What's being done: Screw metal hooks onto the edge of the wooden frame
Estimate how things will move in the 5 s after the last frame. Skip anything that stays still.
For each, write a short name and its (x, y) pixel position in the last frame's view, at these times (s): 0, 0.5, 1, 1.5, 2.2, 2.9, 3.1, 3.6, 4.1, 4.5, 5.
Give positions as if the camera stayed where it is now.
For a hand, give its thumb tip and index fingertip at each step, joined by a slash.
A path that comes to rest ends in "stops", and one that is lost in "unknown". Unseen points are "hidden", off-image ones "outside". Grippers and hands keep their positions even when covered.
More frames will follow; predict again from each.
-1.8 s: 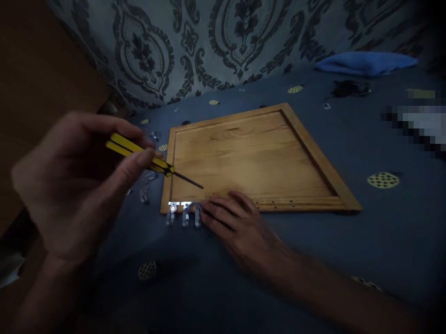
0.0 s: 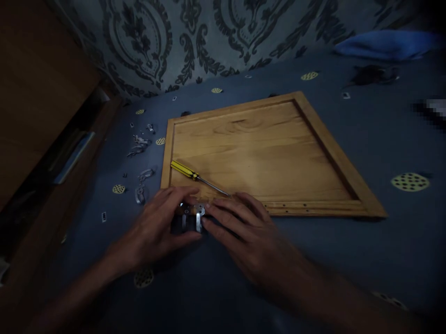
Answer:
left hand: (199, 232)/(199, 190) (196, 230)/(200, 190) (173, 199)/(173, 175) (129, 170)/(128, 162) (141, 171)/(148, 168) (130, 180)/(129, 172) (129, 180)/(128, 173) (135, 178)/(142, 180) (160, 187)/(165, 190) (161, 187)/(162, 192) (203, 204)/(201, 212)
right hand: (223, 232)/(200, 222) (215, 231)/(198, 224) (220, 225)/(199, 224) (225, 223)/(199, 224) (225, 225)/(200, 226) (230, 224)/(203, 223) (219, 228)/(201, 224) (215, 226)/(199, 224) (216, 228)/(198, 224) stops

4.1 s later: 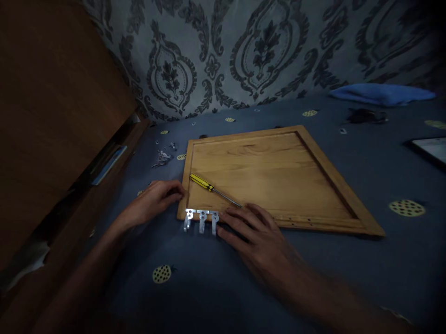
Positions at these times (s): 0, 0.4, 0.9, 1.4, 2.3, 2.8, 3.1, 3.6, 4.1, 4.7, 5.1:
yellow and black screwdriver: (210, 187) (210, 187) (210, 187) (210, 187) (210, 187) (210, 187) (210, 187) (210, 187) (214, 178) (266, 201) (262, 203)
left hand: (182, 195)/(184, 198) (183, 194)/(182, 199) (221, 210)/(218, 217) (219, 212)/(216, 219) (222, 216)/(217, 209) (226, 235)/(218, 218) (225, 234)/(218, 219) (223, 238)/(215, 219) (221, 236)/(213, 218) (223, 238)/(214, 216) (224, 238)/(213, 217)
right hand: (230, 236)/(213, 231) (230, 235)/(217, 230) (228, 237)/(214, 231) (227, 236)/(215, 231) (226, 237)/(215, 229) (230, 236)/(215, 228) (230, 237)/(215, 232) (243, 217)/(220, 211) (213, 180)/(214, 181) (249, 198)/(256, 198) (244, 204)/(249, 201)

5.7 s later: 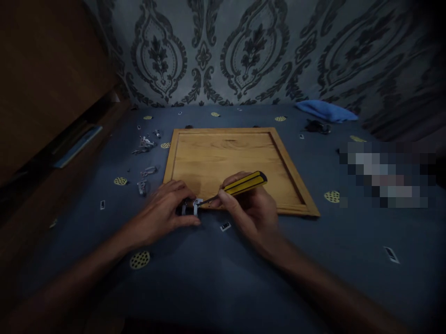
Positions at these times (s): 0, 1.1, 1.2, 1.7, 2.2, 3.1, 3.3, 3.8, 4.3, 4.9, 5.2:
yellow and black screwdriver: (233, 189) (200, 174) (199, 173) (195, 170) (202, 171) (199, 181) (200, 185) (206, 187) stops
left hand: (203, 221)/(195, 202) (201, 217)/(198, 201) (201, 217)/(198, 201) (203, 217)/(197, 199) (203, 216)/(198, 197) (203, 218)/(200, 200) (203, 218)/(198, 200) (205, 217)/(201, 200) (204, 218)/(199, 201) (192, 191)/(189, 187) (189, 189)/(189, 186)
right hand: (219, 192)/(222, 190) (192, 186)/(204, 188) (188, 184)/(204, 184) (190, 181)/(197, 181) (192, 179)/(203, 182) (199, 183)/(199, 182) (202, 187)/(199, 186) (208, 223)/(197, 210) (209, 221)/(193, 211) stops

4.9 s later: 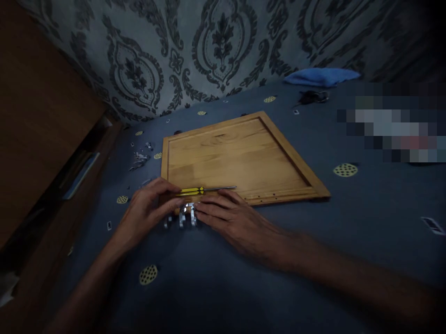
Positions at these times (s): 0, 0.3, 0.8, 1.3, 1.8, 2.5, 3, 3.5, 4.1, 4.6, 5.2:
yellow and black screwdriver: (200, 190) (200, 190) (176, 176) (169, 184) (173, 186) (177, 185) stops
left hand: (184, 198)/(182, 194) (184, 196)/(184, 193) (163, 170)/(156, 166) (154, 166)/(149, 155) (159, 172)/(155, 159) (174, 177)/(169, 153) (181, 178)/(177, 153) (181, 180)/(178, 153) (183, 184)/(178, 155) (187, 185)/(178, 156) (186, 186)/(176, 152)

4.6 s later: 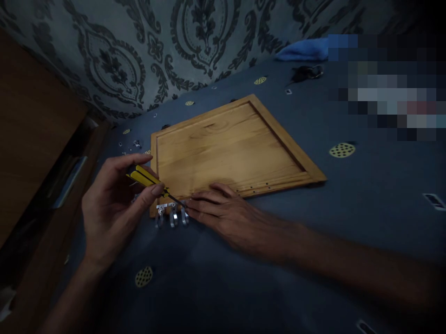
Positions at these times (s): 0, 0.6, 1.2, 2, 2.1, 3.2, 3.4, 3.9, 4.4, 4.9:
yellow and black screwdriver: (156, 185) (157, 183) (157, 182) (159, 182) (158, 182) (152, 185) (153, 185) (157, 186) (157, 187) (116, 177)
left hand: (168, 185)/(152, 155) (167, 186)/(149, 151) (168, 185)/(153, 156) (166, 183)/(154, 156) (166, 183)/(159, 159) (164, 186)/(157, 159) (165, 186)/(157, 158) (167, 191)/(161, 160) (167, 190)/(161, 159) (132, 173)/(113, 139)

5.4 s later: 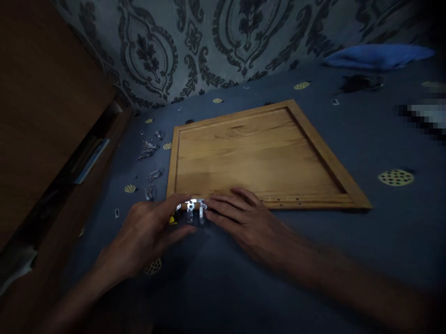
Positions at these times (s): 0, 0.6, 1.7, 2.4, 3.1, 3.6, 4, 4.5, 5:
yellow and black screwdriver: (172, 220) (182, 218) (128, 161) (183, 181) (191, 183) (189, 179) stops
left hand: (192, 220)/(195, 200) (201, 221)/(203, 199) (163, 147)/(153, 154) (204, 173)/(197, 181) (213, 177)/(207, 183) (210, 183)/(201, 167) (209, 188)/(203, 162) (204, 188)/(210, 161) (204, 187)/(208, 159)

